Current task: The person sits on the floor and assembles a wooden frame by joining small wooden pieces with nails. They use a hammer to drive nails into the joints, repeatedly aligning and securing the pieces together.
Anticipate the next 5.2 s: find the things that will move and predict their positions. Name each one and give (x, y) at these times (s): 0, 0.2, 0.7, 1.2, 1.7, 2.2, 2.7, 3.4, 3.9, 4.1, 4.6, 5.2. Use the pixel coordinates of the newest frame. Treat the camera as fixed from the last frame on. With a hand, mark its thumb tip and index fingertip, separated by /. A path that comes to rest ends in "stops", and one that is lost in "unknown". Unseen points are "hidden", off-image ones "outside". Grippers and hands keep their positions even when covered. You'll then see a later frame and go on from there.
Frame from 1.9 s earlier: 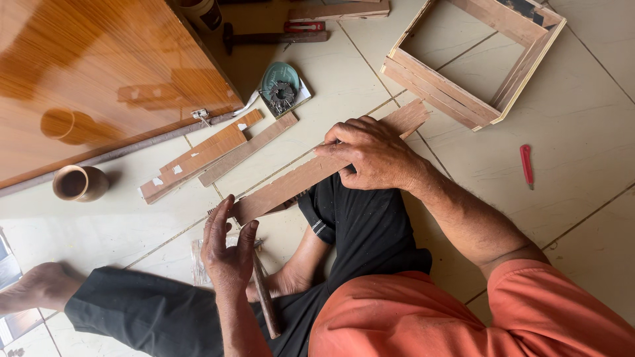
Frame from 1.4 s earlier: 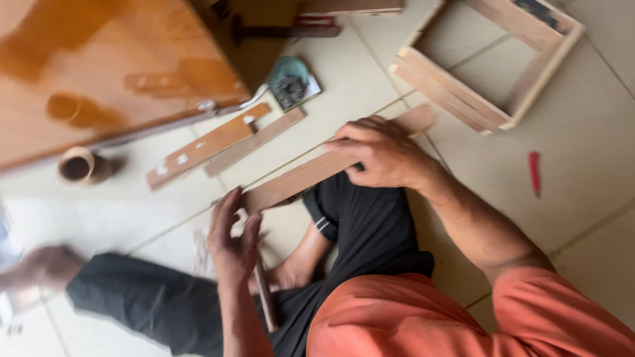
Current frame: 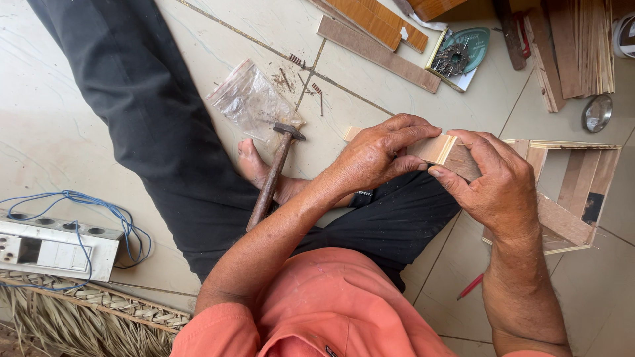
narrow plywood strip frame: (456, 161) (457, 161) (464, 161) (471, 167) (473, 166) (471, 167) (470, 168) (462, 161) (463, 158) (462, 157) (461, 158) (521, 205)
left hand: (422, 167)/(438, 131) (423, 168)/(439, 133) (428, 172)/(444, 134) (455, 149)/(461, 136) (454, 153)/(459, 143) (454, 153)/(456, 145) (447, 159)/(454, 142) (437, 164)/(446, 137) (437, 164)/(449, 135) (434, 162)/(446, 134) (431, 159)/(445, 132) (407, 162)/(418, 139)
right hand: (429, 172)/(453, 132) (430, 172)/(454, 134) (436, 173)/(462, 136) (441, 175)/(470, 146) (440, 173)/(469, 146) (437, 175)/(466, 142) (436, 174)/(465, 142) (433, 168)/(458, 136) (435, 164)/(458, 134) (434, 164)/(457, 133) (429, 164)/(451, 132) (412, 171)/(437, 140)

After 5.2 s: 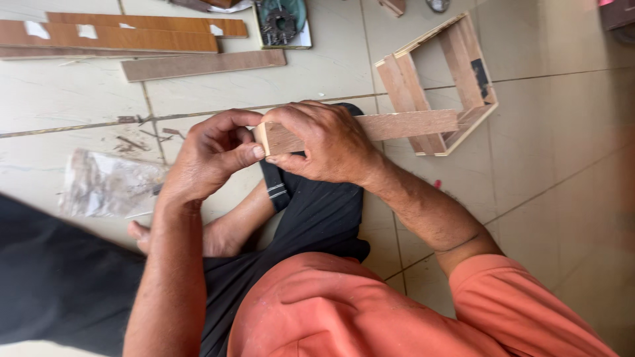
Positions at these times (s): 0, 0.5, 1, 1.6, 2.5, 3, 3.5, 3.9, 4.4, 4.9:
narrow plywood strip frame: (377, 127) (376, 123) (377, 122) (353, 127) (345, 131) stops
wooden-handled hammer: (157, 198) (157, 198) (157, 198) (163, 223) (203, 229) outside (179, 223) (187, 216) (170, 236) (188, 218)
left hand: (264, 152)/(264, 123) (274, 138)/(273, 107) (266, 136)/(256, 107) (168, 218)/(156, 206) (211, 293)/(200, 257) (228, 314)/(214, 264) (188, 288)/(180, 252) (202, 279)/(190, 237) (177, 278)/(167, 250) (191, 249)/(190, 225)
right hand: (271, 159)/(267, 119) (286, 144)/(275, 106) (285, 143)/(277, 105) (249, 155)/(248, 114) (229, 164)/(228, 124) (226, 166)/(223, 125) (225, 163)/(225, 124) (225, 165)/(223, 124) (225, 164)/(223, 124) (224, 162)/(221, 119)

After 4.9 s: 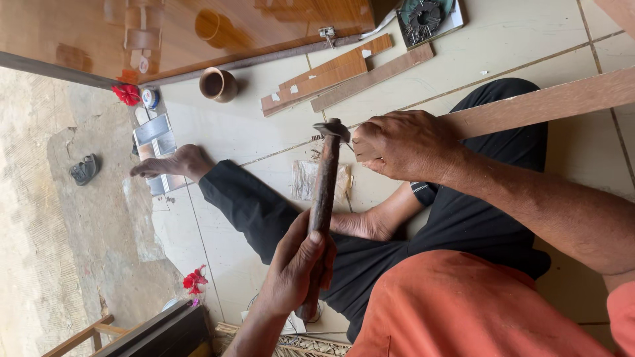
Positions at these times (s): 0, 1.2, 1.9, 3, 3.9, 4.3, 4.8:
narrow plywood strip frame: (501, 116) (500, 112) (503, 113) (504, 111) (513, 106) stops
wooden-handled hammer: (321, 210) (333, 215) (331, 235) (341, 213) (324, 235) (295, 222) (227, 261)
left hand: (314, 230)/(330, 214) (330, 253)/(339, 228) (328, 266)/(340, 246) (354, 255)/(365, 226) (325, 281)/(336, 247) (312, 258)/(327, 224) (301, 264)/(316, 241)
right hand: (366, 166)/(360, 133) (370, 163)/(362, 133) (368, 164)/(363, 138) (392, 153)/(384, 124) (370, 162)/(365, 133) stops

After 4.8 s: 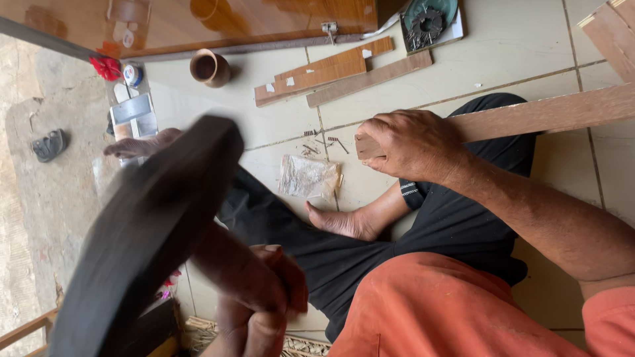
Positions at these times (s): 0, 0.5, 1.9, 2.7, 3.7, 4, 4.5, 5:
wooden-handled hammer: (218, 253) (278, 192) (298, 250) (337, 217) (325, 203) (297, 202) (219, 209) (259, 196)
left hand: (295, 260)/(309, 237) (279, 257)/(294, 221) (330, 279)/(342, 269) (324, 257)/(331, 239) (323, 235)/(328, 216) (298, 248)/(309, 221) (264, 251)/(277, 212) (282, 239)/(293, 208)

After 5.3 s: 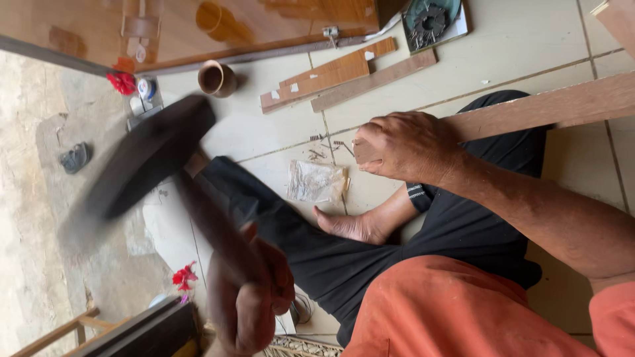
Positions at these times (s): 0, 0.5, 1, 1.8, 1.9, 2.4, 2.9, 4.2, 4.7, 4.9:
narrow plywood strip frame: (506, 117) (508, 118) (510, 117) (511, 115) (511, 113) (511, 114) (513, 114) (476, 47) (367, 155) (357, 186)
wooden-handled hammer: (213, 226) (268, 228) (324, 210) (311, 210) (315, 213) (263, 208) (318, 209) (349, 200) (353, 204) (353, 204)
left hand: (273, 272)/(286, 239) (304, 264)/(314, 232) (314, 243)/(319, 223) (311, 241)/(314, 228) (304, 247)/(309, 232) (289, 254)/(294, 225) (312, 239)/(308, 213) (365, 206)/(348, 195) (311, 223)/(304, 182) (347, 236)/(318, 182)
right hand: (363, 173)/(365, 142) (363, 172)/(368, 144) (363, 170)/(369, 144) (359, 175)/(362, 139) (359, 175)/(363, 136) (362, 174)/(359, 116) (366, 173)/(359, 112) outside (309, 189)/(300, 165) (304, 204)/(292, 185)

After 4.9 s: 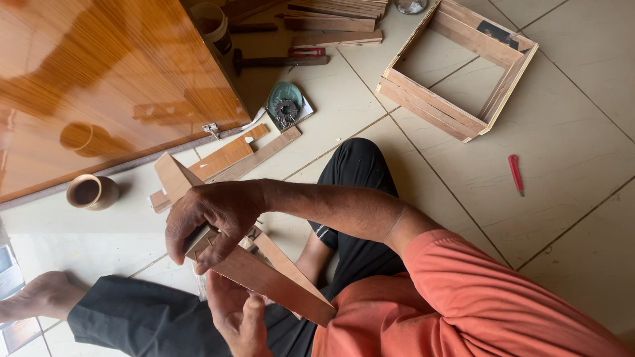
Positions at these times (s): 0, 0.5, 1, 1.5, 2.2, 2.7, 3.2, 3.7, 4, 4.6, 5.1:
narrow plywood strip frame: (248, 248) (220, 259) (191, 283) (193, 279) (260, 182) (330, 144) (318, 155) (282, 177) stops
left hand: (255, 300)/(216, 263) (206, 277)/(184, 266) (166, 303)/(142, 299) outside (203, 254)/(172, 248) (274, 211)/(248, 196) (288, 205)/(261, 187) stops
right hand: (200, 275)/(184, 263) (237, 279)/(205, 215) (304, 295)/(278, 257) (283, 242)/(272, 215) (319, 121)/(310, 103) (380, 91)/(376, 77) (340, 169)/(322, 126) (282, 199)/(263, 175) (287, 197)/(264, 173) stops

